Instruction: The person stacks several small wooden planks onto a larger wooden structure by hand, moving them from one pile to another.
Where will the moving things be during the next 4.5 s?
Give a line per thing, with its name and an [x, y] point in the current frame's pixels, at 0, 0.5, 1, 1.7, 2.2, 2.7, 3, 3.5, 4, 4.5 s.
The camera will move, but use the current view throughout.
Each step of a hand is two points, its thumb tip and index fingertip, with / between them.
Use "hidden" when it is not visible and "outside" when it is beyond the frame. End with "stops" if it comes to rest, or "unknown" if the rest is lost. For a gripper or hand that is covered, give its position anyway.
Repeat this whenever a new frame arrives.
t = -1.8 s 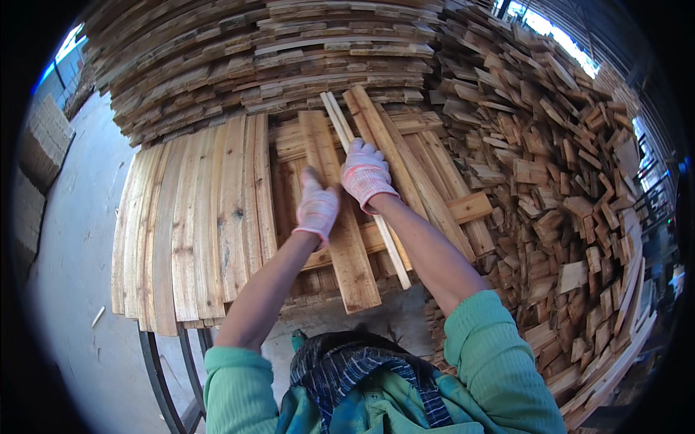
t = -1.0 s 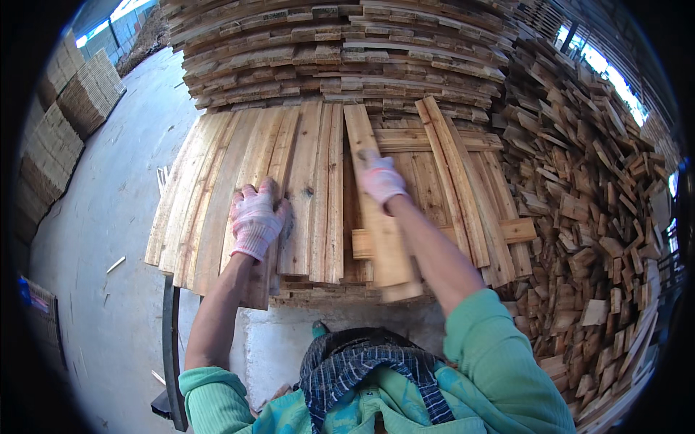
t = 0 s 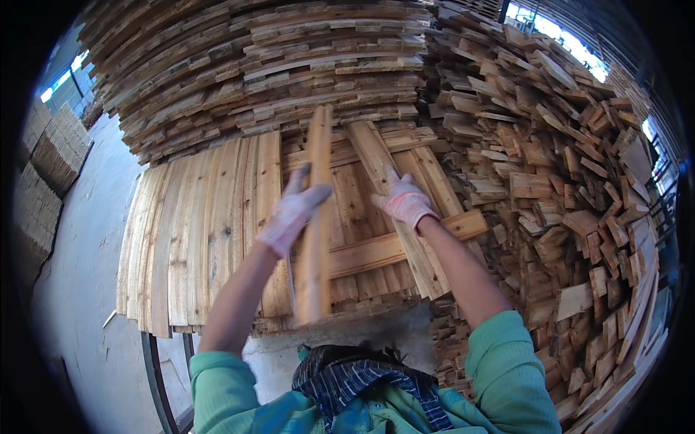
wide wooden plank: [271, 222] [271, 222] [271, 222] [271, 222] [271, 222] [271, 222] [288, 235] [286, 233] [302, 220] [212, 255]
bundle of orange-toned planks: [315, 215] [173, 279] [138, 347] [192, 336] [175, 348] [163, 342] [206, 363] [264, 342] [176, 321] [120, 365]
bundle of tan planks: [400, 206] [385, 196] [182, 223] [168, 165] [172, 172] [184, 165] stops
left hand: [324, 190]/[301, 167] [186, 267]/[174, 244] [141, 342]/[143, 332] [192, 325]/[203, 321] [190, 346]/[201, 340] [171, 331]/[188, 329] [204, 363]/[223, 355] [259, 334]/[277, 324] [188, 318]/[190, 322] [117, 355]/[139, 341]
right hand: [373, 195]/[389, 163] [365, 188]/[372, 148] [213, 226]/[191, 202] [192, 173]/[179, 152] [193, 174]/[180, 159] [184, 215]/[168, 207] [259, 200]/[260, 174] [254, 201]/[261, 172] [289, 190]/[291, 173] [199, 302]/[184, 255]

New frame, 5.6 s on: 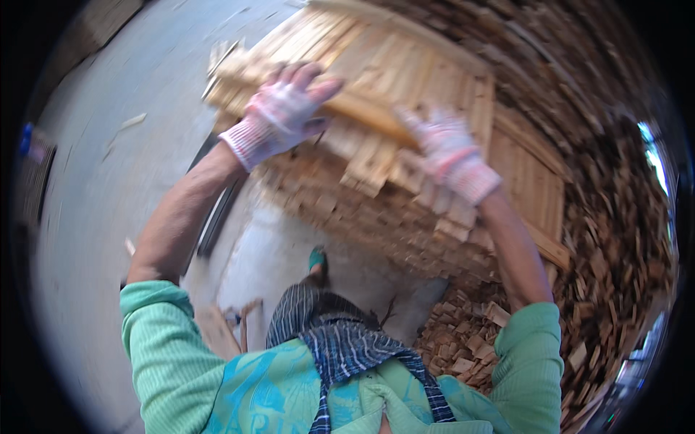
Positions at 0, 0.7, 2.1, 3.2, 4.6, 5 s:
bundle of orange-toned planks: [331, 103] hidden hidden hidden [354, 23] [396, 64]
wooden bench: [219, 336] [219, 336] [275, 360] [357, 297] hidden [367, 298]
left hand: [316, 127]/[330, 85] [278, 389]/[279, 390] [263, 384]/[247, 373] [341, 314]/[340, 296] [381, 122]/[381, 98] [372, 126]/[373, 110]
right hand: [398, 153]/[392, 109] [324, 345]/[321, 335] [336, 325]/[333, 327] [400, 327]/[399, 330] [491, 206]/[493, 203] [482, 204]/[485, 204]

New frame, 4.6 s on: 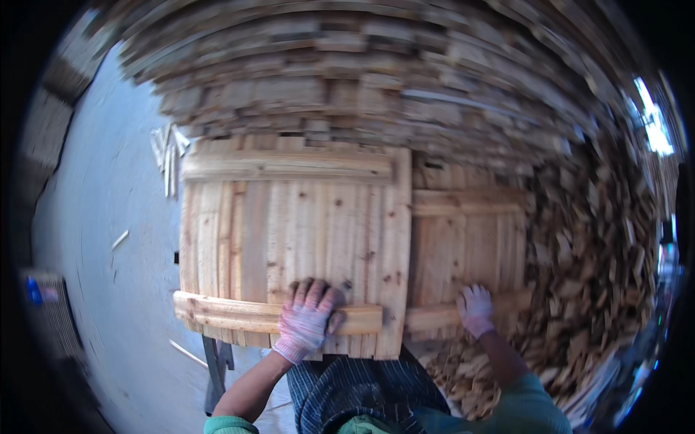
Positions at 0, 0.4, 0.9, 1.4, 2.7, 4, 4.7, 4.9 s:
bundle of orange-toned planks: [277, 315] [300, 321] [310, 311] hidden hidden [285, 319] stops
bundle of greyish planks: hidden hidden hidden hidden [613, 350] [427, 290] [418, 285] [317, 286]
light tan plank: hidden hidden hidden hidden hidden [509, 290] [520, 295] [527, 293]
pale knotty plank: hidden hidden hidden hidden hidden [545, 248] [539, 262] [547, 257]
left hand: [338, 313]/[331, 288] [333, 314]/[329, 292] [321, 301]/[318, 283] [630, 289]/[652, 287] [610, 357]/[602, 336] [441, 305]/[403, 274] [431, 315]/[400, 282] [337, 324]/[295, 288]
right hand: [459, 297]/[462, 291] [449, 300]/[454, 294] [494, 318]/[501, 301] [649, 304]/[633, 319] [603, 391]/[588, 378] [468, 296]/[491, 261] [504, 292]/[526, 263] [488, 280]/[512, 251]

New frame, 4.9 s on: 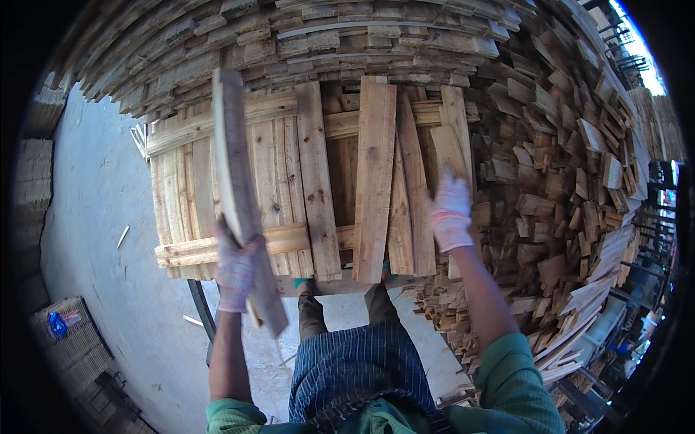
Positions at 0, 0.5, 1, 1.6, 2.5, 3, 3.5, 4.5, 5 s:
bundle of greyish planks: [241, 206] [223, 197] [222, 198] [219, 194] [216, 196] [218, 202] [417, 203] [432, 172] [434, 176]
wide reddish plank: [375, 179] [345, 184] stops
brown wooden planks: [413, 184] [413, 184] [410, 181] [377, 187] [367, 181] stops
pale knotty plank: [458, 157] [458, 157] [458, 157] [458, 157] [458, 157] [430, 180] [417, 194] [416, 178] [416, 178]
left hand: [260, 238]/[227, 212] [235, 218]/[206, 206] [232, 221]/[202, 208] [232, 218]/[201, 205] [230, 219]/[198, 208] [231, 216]/[199, 206] [436, 235]/[401, 205] [353, 224]/[323, 187] [568, 200]/[590, 176]
right hand: [428, 195]/[451, 164] [331, 182]/[342, 156] [394, 194]/[420, 153] [363, 196]/[391, 166] [413, 186]/[428, 157] [425, 181]/[445, 161] [401, 189]/[436, 152] [437, 172]/[442, 160] [602, 237]/[607, 235]

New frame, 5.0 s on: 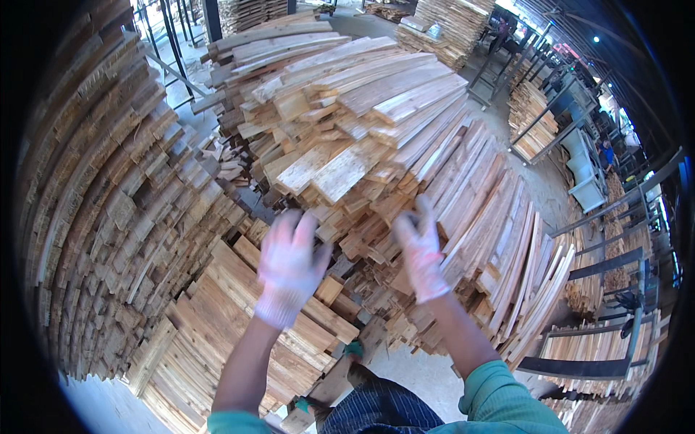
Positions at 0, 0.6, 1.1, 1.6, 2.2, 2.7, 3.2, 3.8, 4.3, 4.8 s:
bundle of yellowish planks: hidden [439, 136] [402, 182] [384, 238] [299, 367] [206, 383] [280, 290] [295, 270] [298, 272] [277, 291]
bundle of pale narrow planks: hidden hidden hidden hidden hidden outside [201, 428] [178, 423] [171, 382] [185, 432]
pair of long planks: hidden hidden hidden hidden hidden [229, 398] [229, 398] [229, 398] [229, 398] [209, 386]
left hand: [322, 248]/[310, 216] [373, 177]/[385, 142] [367, 193]/[318, 174] [365, 268]/[314, 243] [290, 411]/[276, 379] [206, 420]/[188, 419] [215, 420]/[190, 427] [180, 410]/[176, 411] [191, 388]/[166, 386] [190, 420]/[170, 421]
right hand: [397, 221]/[416, 199] [413, 158]/[411, 166] [404, 205]/[393, 215] [394, 274]/[387, 260] [337, 367]/[322, 360] [217, 397]/[227, 371] [307, 310]/[308, 273] [325, 285]/[317, 257] [318, 276]/[315, 257] [203, 395]/[188, 369]

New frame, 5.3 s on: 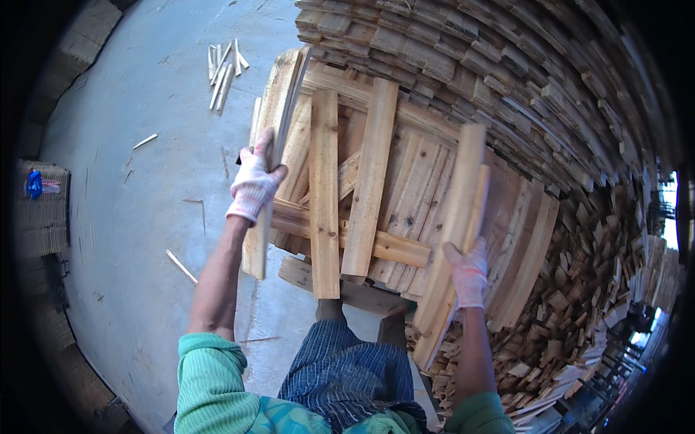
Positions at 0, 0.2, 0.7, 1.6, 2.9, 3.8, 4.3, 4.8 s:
bundle of pale narrow planks: [269, 157] [278, 153] [283, 166] [283, 166] [283, 166] [283, 166] [263, 164] [280, 158]
pair of long planks: [454, 247] [469, 272] [469, 258] [510, 187] [516, 184] stops
pair of flat light planks: [347, 184] [347, 184] [340, 183] [368, 173] [446, 314] [473, 286] [474, 289] hidden
left hand: [286, 173]/[268, 133] [289, 171]/[277, 133] [331, 184]/[311, 146] [382, 169]/[370, 132] [452, 311]/[450, 307] [446, 287]/[464, 272] [275, 188]/[259, 156] [288, 173]/[280, 135]
right hand: [446, 245]/[471, 239] [460, 274]/[488, 262] [460, 249]/[488, 234] [508, 192]/[500, 170] [498, 289]/[496, 272] [494, 305]/[483, 294] [443, 284]/[438, 266] [375, 183]/[360, 153]

